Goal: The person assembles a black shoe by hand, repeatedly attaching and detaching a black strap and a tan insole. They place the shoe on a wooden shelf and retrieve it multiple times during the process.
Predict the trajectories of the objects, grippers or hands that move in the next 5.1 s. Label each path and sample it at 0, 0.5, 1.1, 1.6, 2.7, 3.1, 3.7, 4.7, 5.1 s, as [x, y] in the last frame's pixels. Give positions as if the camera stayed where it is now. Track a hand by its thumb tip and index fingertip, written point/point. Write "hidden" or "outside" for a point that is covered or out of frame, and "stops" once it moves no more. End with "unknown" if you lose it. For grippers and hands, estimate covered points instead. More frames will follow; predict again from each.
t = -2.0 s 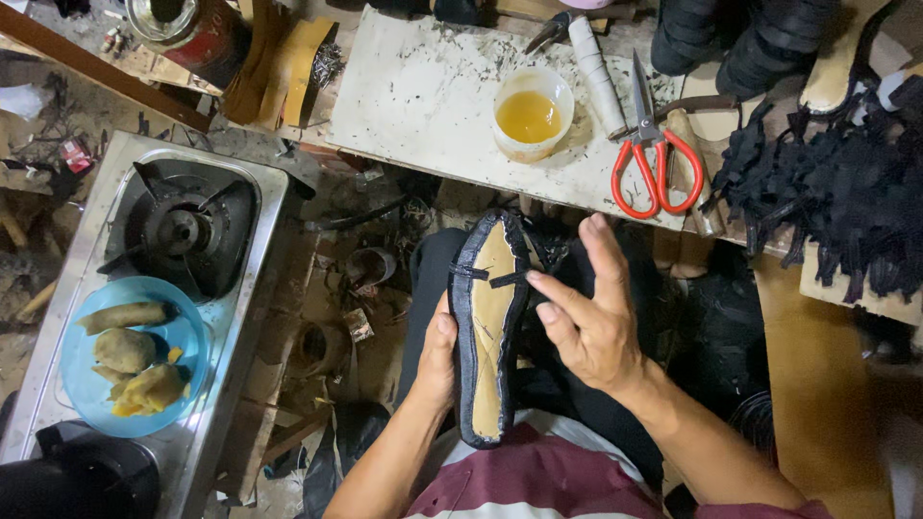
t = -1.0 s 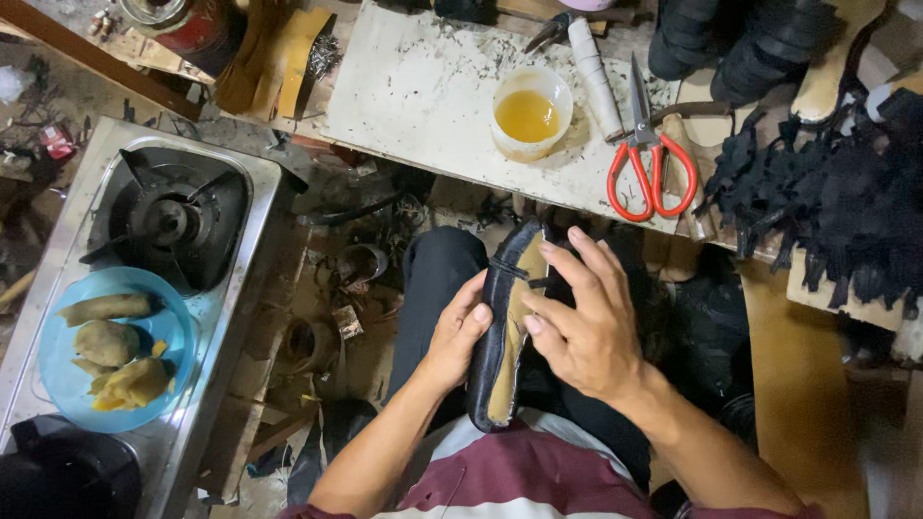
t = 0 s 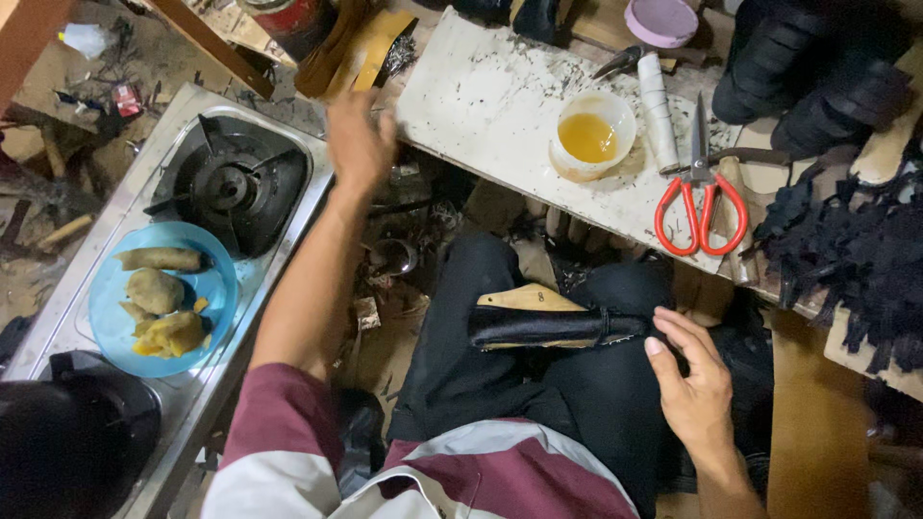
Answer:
black shoe on wooden last: [555, 321] [555, 321] [547, 328] [564, 305] [555, 305] [554, 306] [560, 311] [546, 365] [482, 349]
tan insole strip: [381, 46] [365, 36] [563, 318] [581, 327] [561, 316] [568, 318] [573, 318] [558, 371] [480, 353]
left hand: [395, 116]/[383, 100] [351, 93]/[352, 99] [489, 363]/[491, 310] [482, 297]/[500, 282] [506, 314]/[503, 285] [505, 308]/[503, 286] [564, 329]/[567, 286] [538, 377]/[555, 309] [451, 328]/[476, 288]
right hand: [652, 342]/[657, 322] [643, 343]/[649, 317] [621, 338]/[637, 304] [636, 340]/[648, 307] [615, 325]/[625, 295] [616, 329]/[626, 298] [613, 322]/[628, 290] [588, 320]/[639, 268] [560, 196]/[593, 156]

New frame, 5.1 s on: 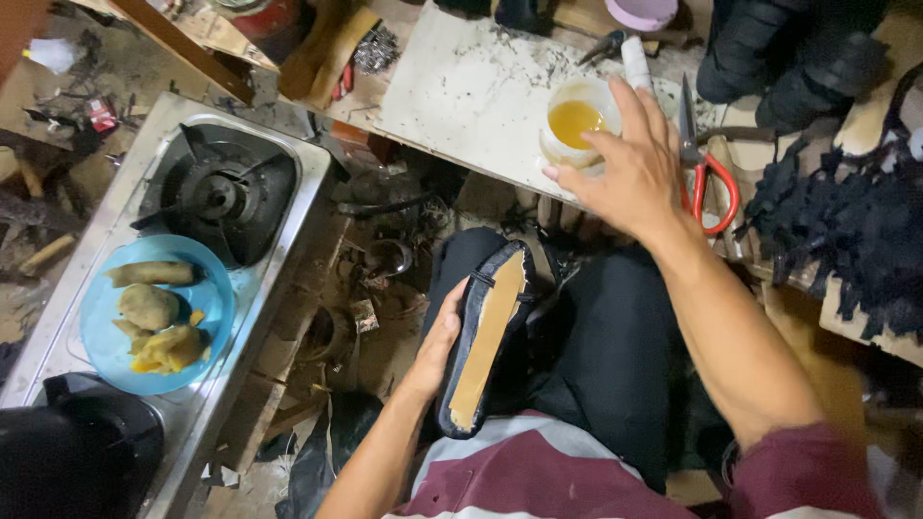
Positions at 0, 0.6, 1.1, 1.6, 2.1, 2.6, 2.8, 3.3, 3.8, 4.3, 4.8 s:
black shoe on wooden last: [485, 339] [491, 315] [517, 304] [491, 318] [493, 308] [509, 293] [517, 300] [522, 324] [515, 337] [530, 295] outside
tan insole strip: [487, 340] [496, 317] [522, 306] [491, 319] [493, 309] [511, 293] [520, 302] [527, 327] [518, 341] [533, 305] outside
left hand: [454, 319]/[475, 279] [455, 296]/[480, 261] [481, 277]/[504, 254] [454, 287]/[484, 269] [455, 277]/[489, 256] [472, 267]/[502, 248] [480, 273]/[508, 250] [491, 300]/[515, 269] [493, 298]/[524, 274] [447, 319]/[473, 313] [313, 84]/[335, 61]
right hand: [554, 182]/[584, 140] [577, 223]/[560, 218] [512, 396]/[496, 369] [547, 168]/[573, 118] [586, 223]/[562, 221] [541, 355]/[524, 321] [538, 318]/[527, 277] [551, 301]/[552, 261] [602, 264]/[589, 212] [622, 248]/[625, 177] [588, 290]/[605, 237]

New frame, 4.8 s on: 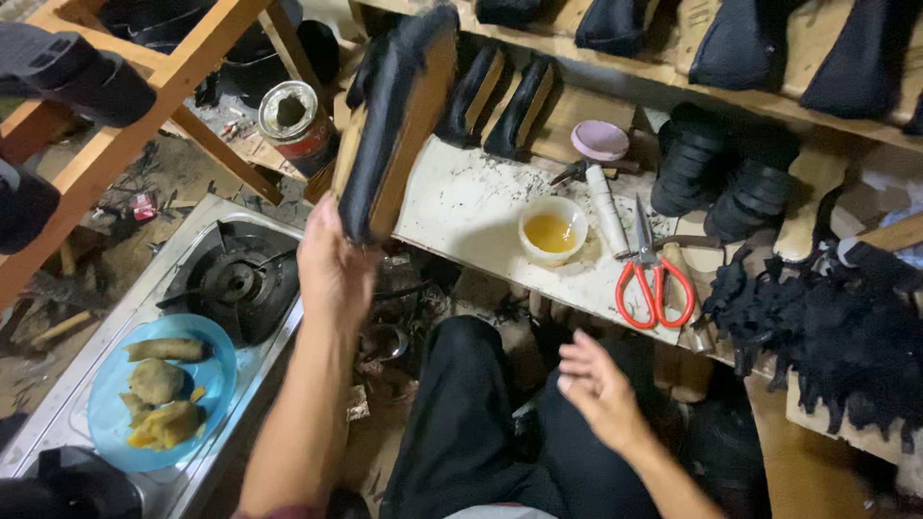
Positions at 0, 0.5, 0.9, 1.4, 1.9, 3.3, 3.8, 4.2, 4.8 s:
black shoe on wooden last: [395, 127] outside outside outside outside hidden hidden hidden hidden
tan insole strip: [415, 133] outside outside hidden hidden hidden hidden hidden hidden
black shoe on wooden last: [512, 9] [512, 9] [512, 9] [512, 9] hidden [555, 435] [593, 460] [614, 471] [621, 466]
left hand: [328, 206]/[348, 188] outside outside outside/[423, 2] unknown
right hand: [565, 382]/[579, 332] [548, 406]/[553, 366] [539, 406]/[538, 368] [536, 408]/[537, 375] [534, 409]/[536, 380] [554, 498]/[592, 421] [723, 367]/[727, 346] [726, 315]/[718, 308] [725, 395]/[722, 380]

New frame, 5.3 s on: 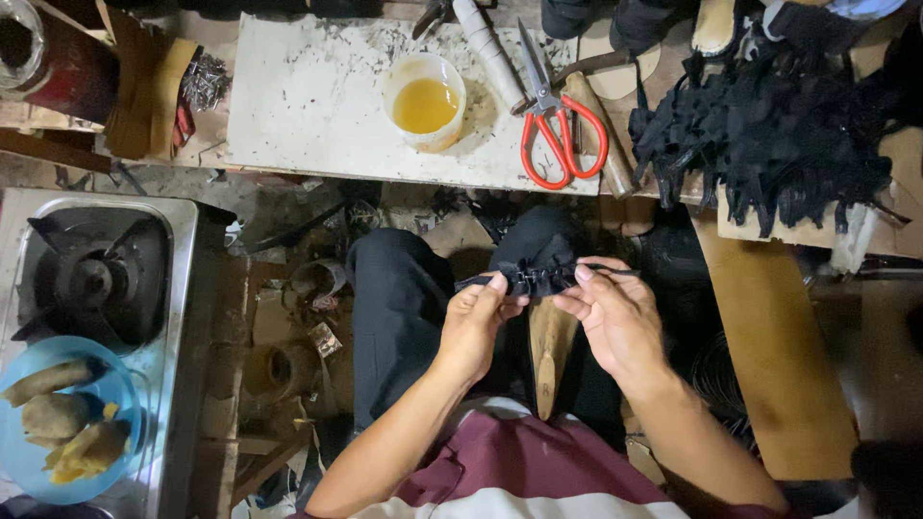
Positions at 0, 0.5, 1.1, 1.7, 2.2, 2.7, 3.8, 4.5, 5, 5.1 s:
black shoe on wooden last: [549, 317] [549, 317] [549, 317] [549, 317] [549, 317] [532, 341] [520, 417] [567, 373] [580, 392] [582, 396]
black ruffled strap: [538, 275] [557, 281] [557, 279] [558, 281] [556, 281] [533, 305] [498, 356] [576, 335] [547, 337] [541, 337]
left hand: [500, 281]/[513, 292] [519, 272]/[522, 292] [522, 269]/[519, 290] [520, 273]/[518, 284] [517, 273]/[514, 283] [493, 287]/[492, 296] [504, 356]/[507, 364] [545, 324]/[550, 322] [562, 421]/[575, 357] [562, 425]/[578, 372]
right hand: [590, 274]/[584, 263] [614, 288]/[610, 282] [611, 289]/[607, 287] [611, 292]/[609, 289] [603, 295]/[605, 295] [589, 311]/[590, 306] [551, 437]/[515, 335] [596, 300]/[596, 278] [630, 378]/[591, 318] [628, 384]/[589, 322]

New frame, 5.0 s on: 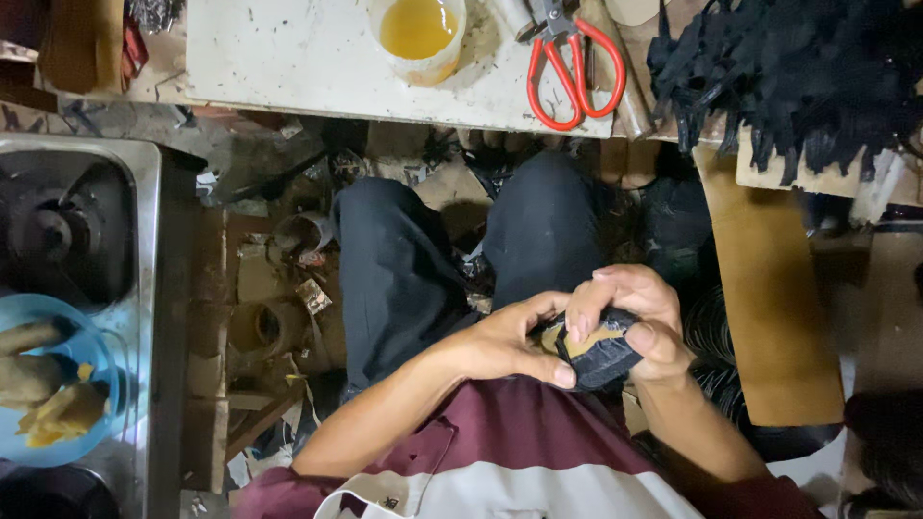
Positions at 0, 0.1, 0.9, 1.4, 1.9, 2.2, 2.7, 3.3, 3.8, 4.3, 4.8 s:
black shoe on wooden last: [588, 347] [590, 352] [482, 309] [420, 284] [401, 262] [424, 273] [435, 288] [412, 266] [409, 260] [421, 255] [440, 255]
black ruffled strap: [551, 291] [544, 291] [494, 295] [411, 238] [388, 211] [410, 211] [427, 223] [403, 259] [410, 264] [416, 252] [432, 228]
left hand: [566, 376]/[580, 311] [566, 380]/[582, 326] [453, 298]/[529, 289] [410, 283]/[404, 228] [393, 261]/[372, 200] [420, 262]/[403, 203] [415, 265]/[426, 214] [436, 306]/[430, 239] [449, 304]/[442, 244] [452, 290]/[445, 239] [463, 293]/[454, 215]
right hand: [644, 332]/[604, 270] [641, 339]/[602, 274] [493, 194]/[473, 153] [389, 80]/[406, 14] [431, 221]/[408, 189] [438, 241]/[414, 213] [471, 243]/[456, 230] [441, 267]/[426, 207] [435, 262]/[424, 212] [437, 262]/[428, 223] [448, 247]/[442, 186]

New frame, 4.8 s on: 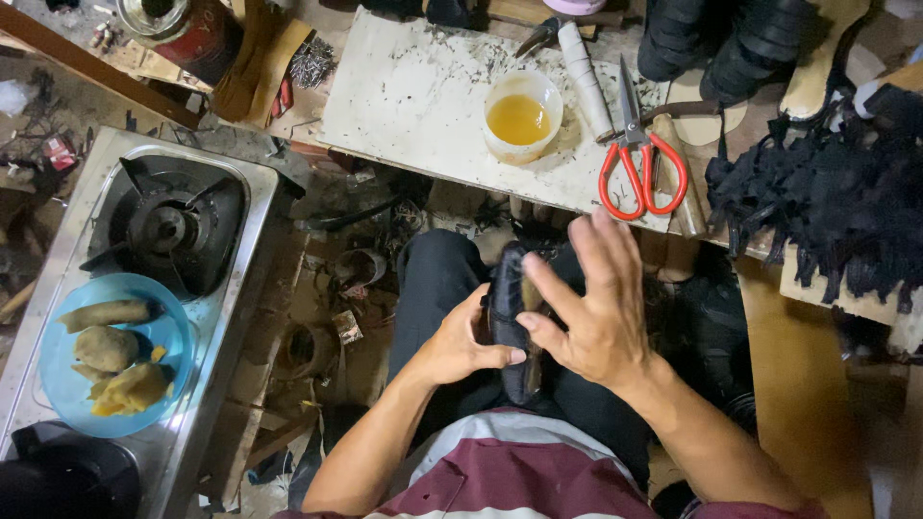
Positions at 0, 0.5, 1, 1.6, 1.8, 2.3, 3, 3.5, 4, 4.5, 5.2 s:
black shoe on wooden last: [515, 321] [510, 315] [516, 302] [503, 303] [503, 303] [503, 303] [503, 303] [503, 303] [503, 303] [503, 303] [521, 281]
black ruffled strap: [505, 296] [531, 299] [561, 291] [560, 295] [560, 295] [560, 295] [560, 295] [560, 295] hidden hidden [564, 266]
tan insole strip: hidden hidden [281, 51] [281, 51] [279, 54] [287, 59] [290, 47] [488, 205] [510, 254] [545, 288] [539, 290]
tan insole strip: hidden hidden hidden hidden hidden hidden hidden hidden [429, 213] [272, 59] [273, 79]
left hand: [519, 358]/[520, 287] [508, 346]/[527, 290] [510, 297]/[527, 262] [272, 110]/[258, 99] [271, 107]/[261, 100] [255, 94]/[252, 95] [257, 88]/[249, 89] [428, 238]/[429, 239] [411, 256]/[413, 254] [283, 115]/[254, 85] [459, 314]/[451, 259]
right hand: [524, 316]/[532, 264] [574, 313]/[577, 279] [596, 323]/[603, 296] [593, 334]/[598, 310] [597, 339]/[604, 314] [590, 337]/[595, 311] [586, 334]/[590, 311] [566, 252]/[591, 209] [561, 273]/[566, 267] [608, 297]/[641, 259] [595, 298]/[615, 270]

